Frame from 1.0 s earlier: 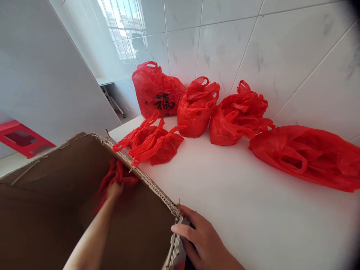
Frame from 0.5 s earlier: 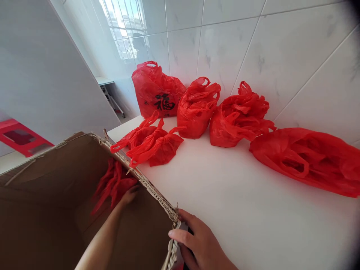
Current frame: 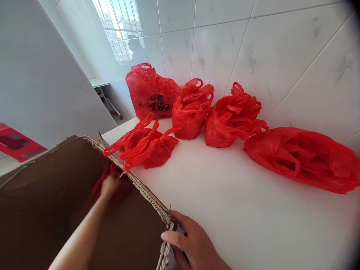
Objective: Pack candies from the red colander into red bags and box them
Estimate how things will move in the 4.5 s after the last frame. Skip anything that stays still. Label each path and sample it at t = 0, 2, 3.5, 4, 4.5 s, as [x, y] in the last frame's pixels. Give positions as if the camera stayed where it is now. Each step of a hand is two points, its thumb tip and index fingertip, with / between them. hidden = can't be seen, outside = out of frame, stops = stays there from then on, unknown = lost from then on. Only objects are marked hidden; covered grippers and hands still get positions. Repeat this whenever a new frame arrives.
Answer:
small filled red plastic bag: [110, 184] [108, 195] hidden hidden hidden
small filled red plastic bag: [141, 146] [141, 146] hidden hidden [115, 197]
left hand: [116, 168]/[112, 167] [91, 157]/[89, 157] unknown

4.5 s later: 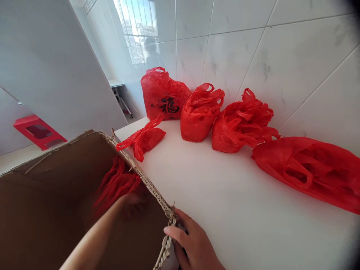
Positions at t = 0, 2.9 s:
small filled red plastic bag: [147, 139] [110, 212]
left hand: [146, 194]/[145, 191] [114, 194]/[115, 193]

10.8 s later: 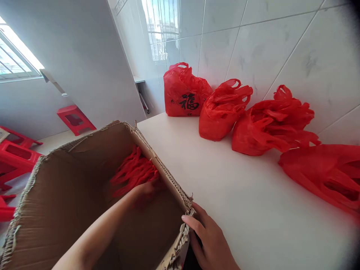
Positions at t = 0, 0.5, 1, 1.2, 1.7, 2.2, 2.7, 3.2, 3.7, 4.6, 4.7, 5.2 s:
small filled red plastic bag: [138, 175] [140, 188] hidden hidden hidden hidden hidden hidden hidden hidden hidden hidden
left hand: [161, 184]/[162, 181] [147, 153]/[146, 150] [303, 190]/[286, 178] outside/[359, 217] [330, 197]/[324, 176] [330, 208]/[330, 182] outside outside outside [305, 244]/[313, 247] [283, 219]/[298, 208] outside/[332, 230]
right hand: [196, 233]/[183, 218] [201, 257]/[185, 232] outside outside outside outside unknown

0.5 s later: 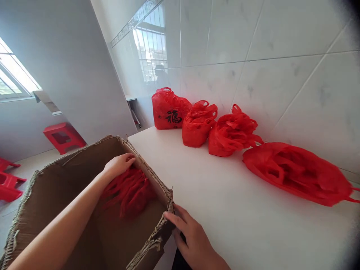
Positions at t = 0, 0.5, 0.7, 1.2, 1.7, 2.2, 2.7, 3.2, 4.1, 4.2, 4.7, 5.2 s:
thin red plastic bag with handles: hidden hidden hidden [296, 167] [306, 184] outside outside outside [288, 232] [280, 225] [287, 246] outside
left hand: [137, 160]/[136, 158] [241, 172]/[237, 168] [286, 195]/[280, 188] [270, 180]/[265, 165] [273, 189]/[272, 170] [307, 174]/[296, 157] [312, 238]/[304, 236] [296, 243]/[285, 236] [245, 209]/[250, 210] [234, 196]/[244, 188] [256, 222]/[258, 196] [273, 229]/[264, 199]
right hand: [179, 234]/[166, 215] outside/[276, 251] outside [311, 178]/[306, 167] [330, 209]/[334, 219] outside outside outside outside/[335, 257] outside/[333, 263] outside/[349, 267] unknown

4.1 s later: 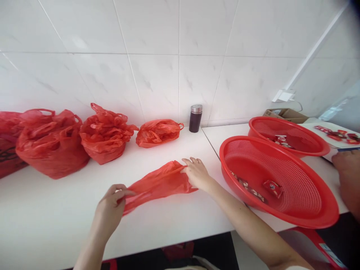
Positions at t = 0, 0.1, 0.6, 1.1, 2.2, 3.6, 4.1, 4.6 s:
thin red plastic bag with handles: [160, 184] [155, 185] [158, 196] [168, 206] [182, 201] [185, 194] [182, 194] [181, 195]
red plastic colander: [276, 180] [276, 180] [276, 180] [273, 174] [240, 154] stops
handful of red wrapped candies: [247, 187] [247, 187] [247, 187] [247, 187] [215, 155] [195, 182] stops
handful of red wrapped candies: [273, 187] [273, 187] [273, 187] [273, 187] [273, 187] [228, 167] [232, 145] [189, 179]
left hand: [130, 199]/[134, 195] [121, 196]/[128, 180] [129, 205]/[134, 180] [143, 197]/[142, 177] [161, 199]/[155, 183] [167, 195]/[157, 178] [162, 195]/[147, 181] [155, 192]/[155, 187]
right hand: [191, 176]/[182, 174] [192, 180]/[179, 179] [195, 197]/[183, 175] [267, 217]/[251, 185] [220, 163]/[210, 157] [229, 178]/[222, 160] [229, 152]/[225, 143] [204, 161]/[198, 152]

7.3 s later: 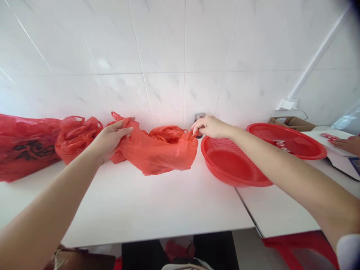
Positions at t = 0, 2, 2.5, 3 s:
thin red plastic bag with handles: [159, 153] [156, 171] [161, 164] [162, 162]
left hand: [137, 131]/[137, 127] [128, 146]/[130, 144] [138, 133]/[141, 130] [159, 133]/[161, 125]
right hand: [202, 130]/[195, 134] [183, 172]/[178, 168] [181, 126]/[183, 130] [163, 121]/[166, 124]

